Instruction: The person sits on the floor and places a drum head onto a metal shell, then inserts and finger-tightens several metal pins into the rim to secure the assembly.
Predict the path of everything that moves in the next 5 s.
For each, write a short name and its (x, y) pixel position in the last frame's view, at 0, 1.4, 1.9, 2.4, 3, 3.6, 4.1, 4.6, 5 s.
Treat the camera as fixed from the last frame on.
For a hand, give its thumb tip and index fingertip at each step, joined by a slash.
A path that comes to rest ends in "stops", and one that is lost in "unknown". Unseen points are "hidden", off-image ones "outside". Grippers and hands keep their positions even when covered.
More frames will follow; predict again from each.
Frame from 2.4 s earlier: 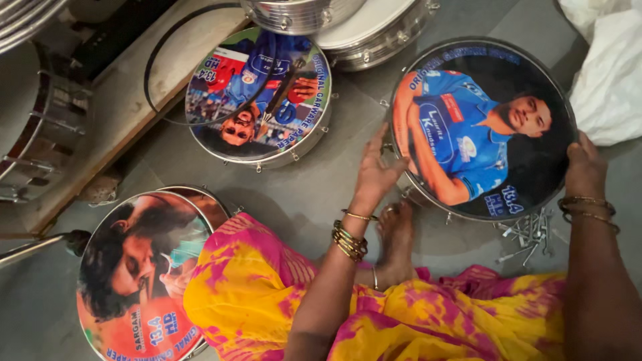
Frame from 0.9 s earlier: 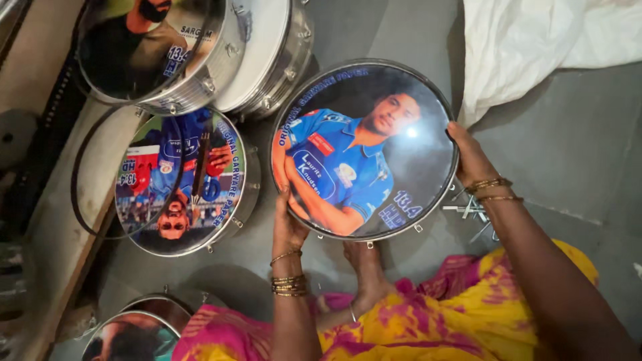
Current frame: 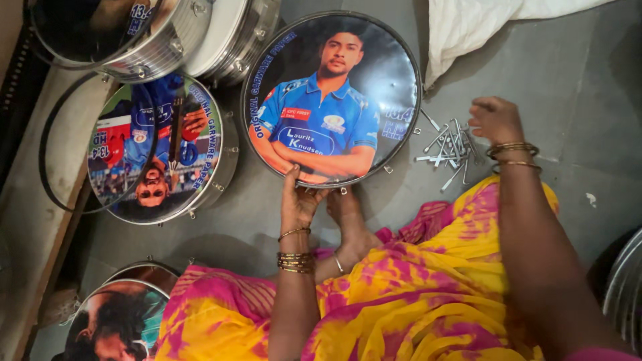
hooked metal tension pin: hidden hidden (437, 127) (449, 117) (328, 185) (338, 187) (339, 186) (351, 184) (373, 176)
left hand: (293, 169)/(306, 165) (286, 175)/(281, 174) (282, 174)/(272, 172) (331, 194)/(334, 188) (355, 188)/(360, 185) (361, 188)/(366, 185) (361, 187)/(366, 184) (356, 191)/(361, 189) (368, 191)/(364, 188)
right hand: (472, 108)/(472, 104) (440, 130)/(445, 128) (449, 121)/(449, 120) (454, 126)/(460, 116) (357, 180)/(359, 172) (352, 186)/(348, 177) (352, 184)/(344, 174) (410, 127)/(411, 120) (460, 134)/(461, 130)

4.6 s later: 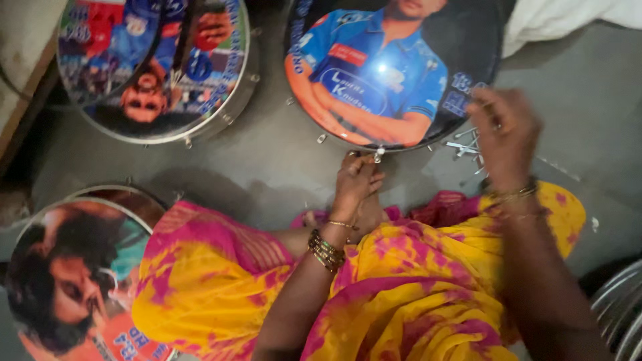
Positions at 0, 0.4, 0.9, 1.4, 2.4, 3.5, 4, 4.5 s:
metal drum with blue-jersey portrait on black head: (393, 52) (393, 52) (393, 52) (380, 51) stops
hooked metal tension pin: (378, 155) (406, 152) (406, 152) (406, 152) (400, 150) stops
left hand: (373, 162)/(377, 160) (386, 165)/(381, 161) (419, 183)/(416, 175) (412, 148)/(410, 141) stops
right hand: (471, 107)/(475, 98) (495, 123)/(496, 119) (461, 126)/(459, 124) (461, 116)/(465, 115) (396, 152)/(394, 153) (394, 151)/(390, 150) (396, 150)/(389, 150) (392, 148)/(384, 149)

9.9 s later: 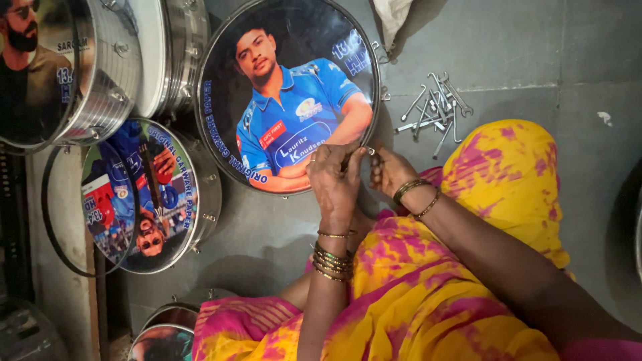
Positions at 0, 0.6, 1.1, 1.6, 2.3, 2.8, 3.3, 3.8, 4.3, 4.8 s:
metal drum with blue-jersey portrait on black head: (288, 95) (290, 95) (289, 94) (291, 94) (290, 96) (292, 96) (294, 97) (293, 99) (297, 92) (304, 81)
right hand: (379, 141)/(375, 159) (380, 146)/(373, 157) (381, 149)/(370, 156) (378, 142)/(371, 156) (377, 150)/(371, 159) (379, 149)/(374, 161) (383, 149)/(378, 164) (377, 150)/(372, 162) (388, 152)/(380, 160) (391, 151)/(377, 153)

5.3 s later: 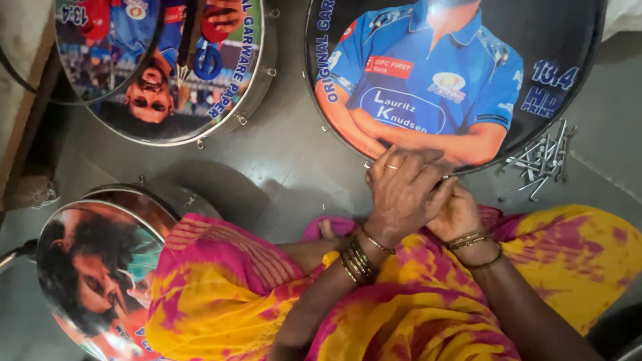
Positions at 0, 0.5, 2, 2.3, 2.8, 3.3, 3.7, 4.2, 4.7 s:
metal drum with blue-jersey portrait on black head: (453, 50) (466, 40) (468, 50) (447, 49) (372, 75) (391, 96) (399, 91) (422, 70) (477, 51)
left hand: (450, 180)/(447, 167) (449, 181)/(447, 172) (440, 184)/(439, 175) (436, 187)/(433, 173) (432, 171)/(425, 162) (445, 182)/(436, 176) (436, 171)/(431, 161) (439, 170)/(431, 151) (449, 186)/(448, 177)
right hand: (443, 171)/(419, 164) (438, 182)/(421, 178) (431, 183)/(414, 178) (428, 198)/(416, 190) (417, 175)/(419, 159) (410, 155)/(407, 148) (405, 140)/(393, 139) (416, 128)/(401, 128) (440, 168)/(426, 160)

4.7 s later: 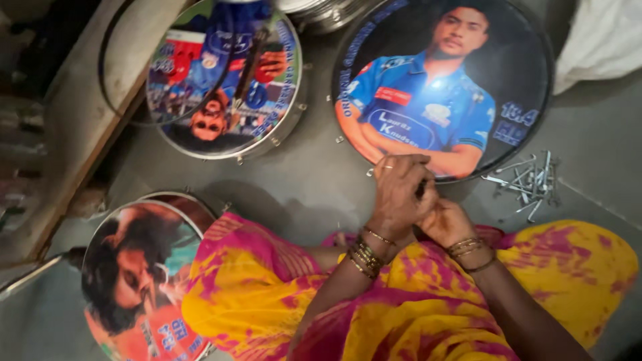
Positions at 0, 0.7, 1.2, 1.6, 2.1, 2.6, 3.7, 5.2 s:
metal drum with blue-jersey portrait on black head: (442, 82) (415, 81) (395, 80) (398, 83) (402, 82) stops
left hand: (431, 187)/(428, 178) (387, 155)/(379, 158) (409, 124)/(388, 107) (496, 166)/(493, 116) (421, 184)/(442, 145) (438, 179)/(456, 149) (435, 182)/(455, 152) (454, 172)/(450, 160)
right hand: (434, 194)/(421, 187) (419, 189)/(415, 189) (420, 189)/(420, 184) (423, 179)/(414, 172) (448, 180)/(452, 184) (532, 132)/(528, 134) (489, 167)/(483, 161) (373, 192)/(372, 188)

